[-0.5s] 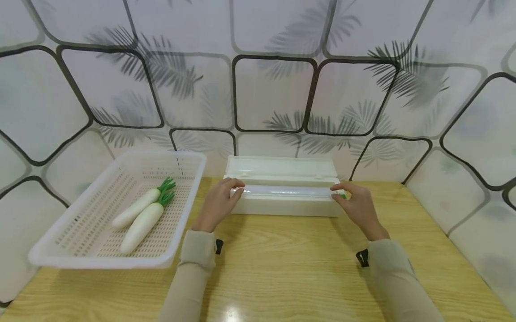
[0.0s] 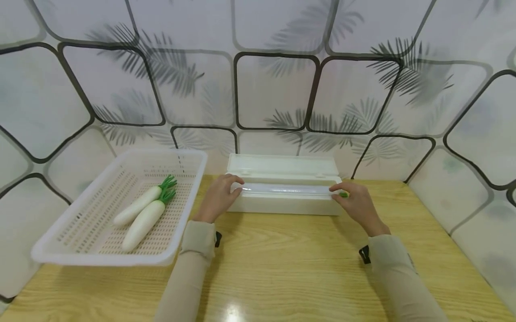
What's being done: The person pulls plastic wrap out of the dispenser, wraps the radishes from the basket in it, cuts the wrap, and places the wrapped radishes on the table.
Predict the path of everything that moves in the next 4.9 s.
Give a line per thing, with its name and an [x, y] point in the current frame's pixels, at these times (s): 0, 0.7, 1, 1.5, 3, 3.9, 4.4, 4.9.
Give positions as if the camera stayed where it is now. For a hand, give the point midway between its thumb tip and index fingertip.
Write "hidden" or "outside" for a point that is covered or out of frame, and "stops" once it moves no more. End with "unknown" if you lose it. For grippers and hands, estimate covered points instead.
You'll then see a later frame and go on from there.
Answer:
left hand: [243, 187] [247, 188] [247, 187] [249, 184] [244, 181] [250, 184] [244, 182] [244, 174]
right hand: [330, 193] [332, 189] [331, 189] [330, 186] [329, 182] [330, 179] [330, 179] [332, 175]

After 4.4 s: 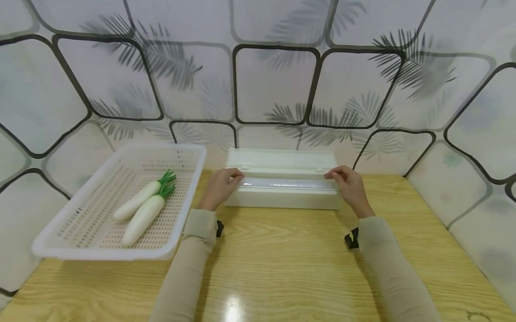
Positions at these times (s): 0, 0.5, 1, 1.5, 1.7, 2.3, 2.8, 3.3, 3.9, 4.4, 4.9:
clear plastic wrap: [285, 182] [286, 180] [286, 176] [286, 173] [286, 173] [287, 170] [288, 167] [289, 163] [290, 159] [292, 160] [292, 166]
left hand: [244, 178] [243, 169] [242, 161] [242, 156] [242, 154] [240, 150] [239, 145] [236, 139] [235, 131] [233, 130] [232, 142]
right hand: [330, 174] [332, 170] [335, 164] [338, 158] [338, 158] [343, 154] [349, 149] [355, 142] [364, 135] [371, 135] [377, 147]

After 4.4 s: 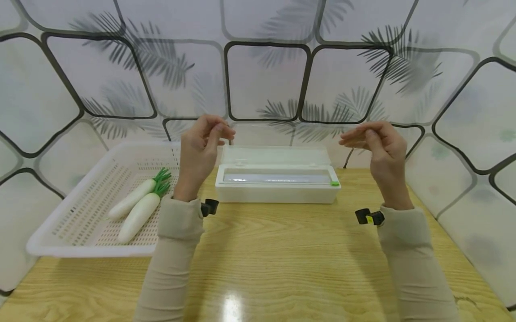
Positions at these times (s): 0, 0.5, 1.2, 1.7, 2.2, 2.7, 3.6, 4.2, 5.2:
clear plastic wrap: [283, 155] [284, 161] [283, 184] [282, 212] [281, 231] [281, 232] stops
left hand: [225, 126] [224, 138] [222, 183] [227, 239] [231, 279] [235, 282] [231, 283] [233, 278] [223, 251]
right hand: [360, 130] [365, 141] [368, 185] [361, 230] [337, 270] [333, 274] stops

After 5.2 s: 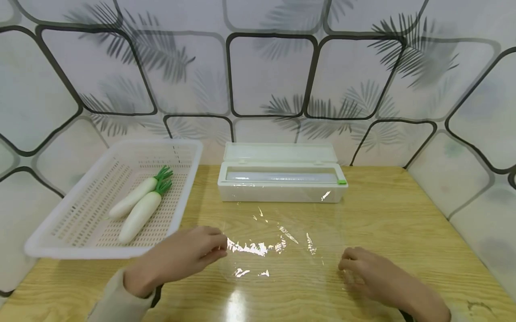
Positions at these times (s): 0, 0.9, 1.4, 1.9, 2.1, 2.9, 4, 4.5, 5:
white radish with green top: [142, 214] [142, 214] [142, 214] [142, 214] [142, 215] [143, 201] [171, 186] [208, 180] [231, 184]
left hand: [226, 254] [153, 194] [144, 196] [146, 203] [148, 203] [148, 192] [178, 180] [212, 178] [234, 182]
right hand: [341, 281] [331, 300] stops

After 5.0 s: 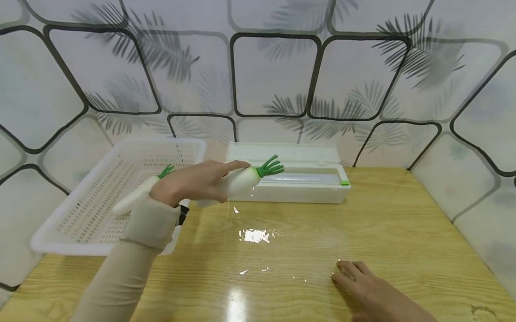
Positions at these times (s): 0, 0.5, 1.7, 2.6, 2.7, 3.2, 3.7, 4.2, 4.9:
white radish with green top: [234, 183] [257, 193] [282, 222] [288, 228] stops
left hand: [237, 182] [257, 193] [282, 221] [291, 228] [291, 229] [283, 229] [256, 242] [230, 270] [231, 262]
right hand: [334, 302] [333, 301] [332, 299] [333, 299] [334, 298] [340, 283] [345, 278] [349, 284] [349, 273]

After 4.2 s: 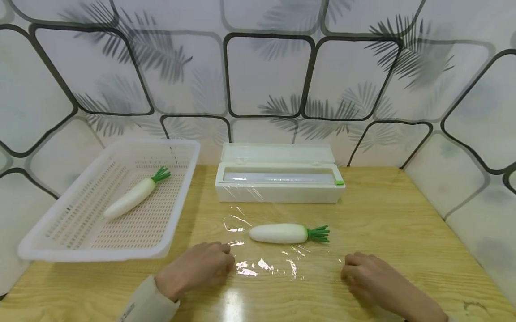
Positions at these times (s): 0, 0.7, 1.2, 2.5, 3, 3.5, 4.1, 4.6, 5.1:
clear plastic wrap: [283, 241] [283, 234] [283, 224] [283, 220] [283, 221] [282, 221] [281, 219] [282, 216] [281, 212]
left hand: [226, 272] [226, 264] [229, 242] [233, 225] [234, 232] [247, 228] [253, 235] [252, 231] [250, 225]
right hand: [345, 283] [345, 273] [348, 248] [337, 220] [336, 226] [321, 228] [315, 234] [314, 231] [314, 224]

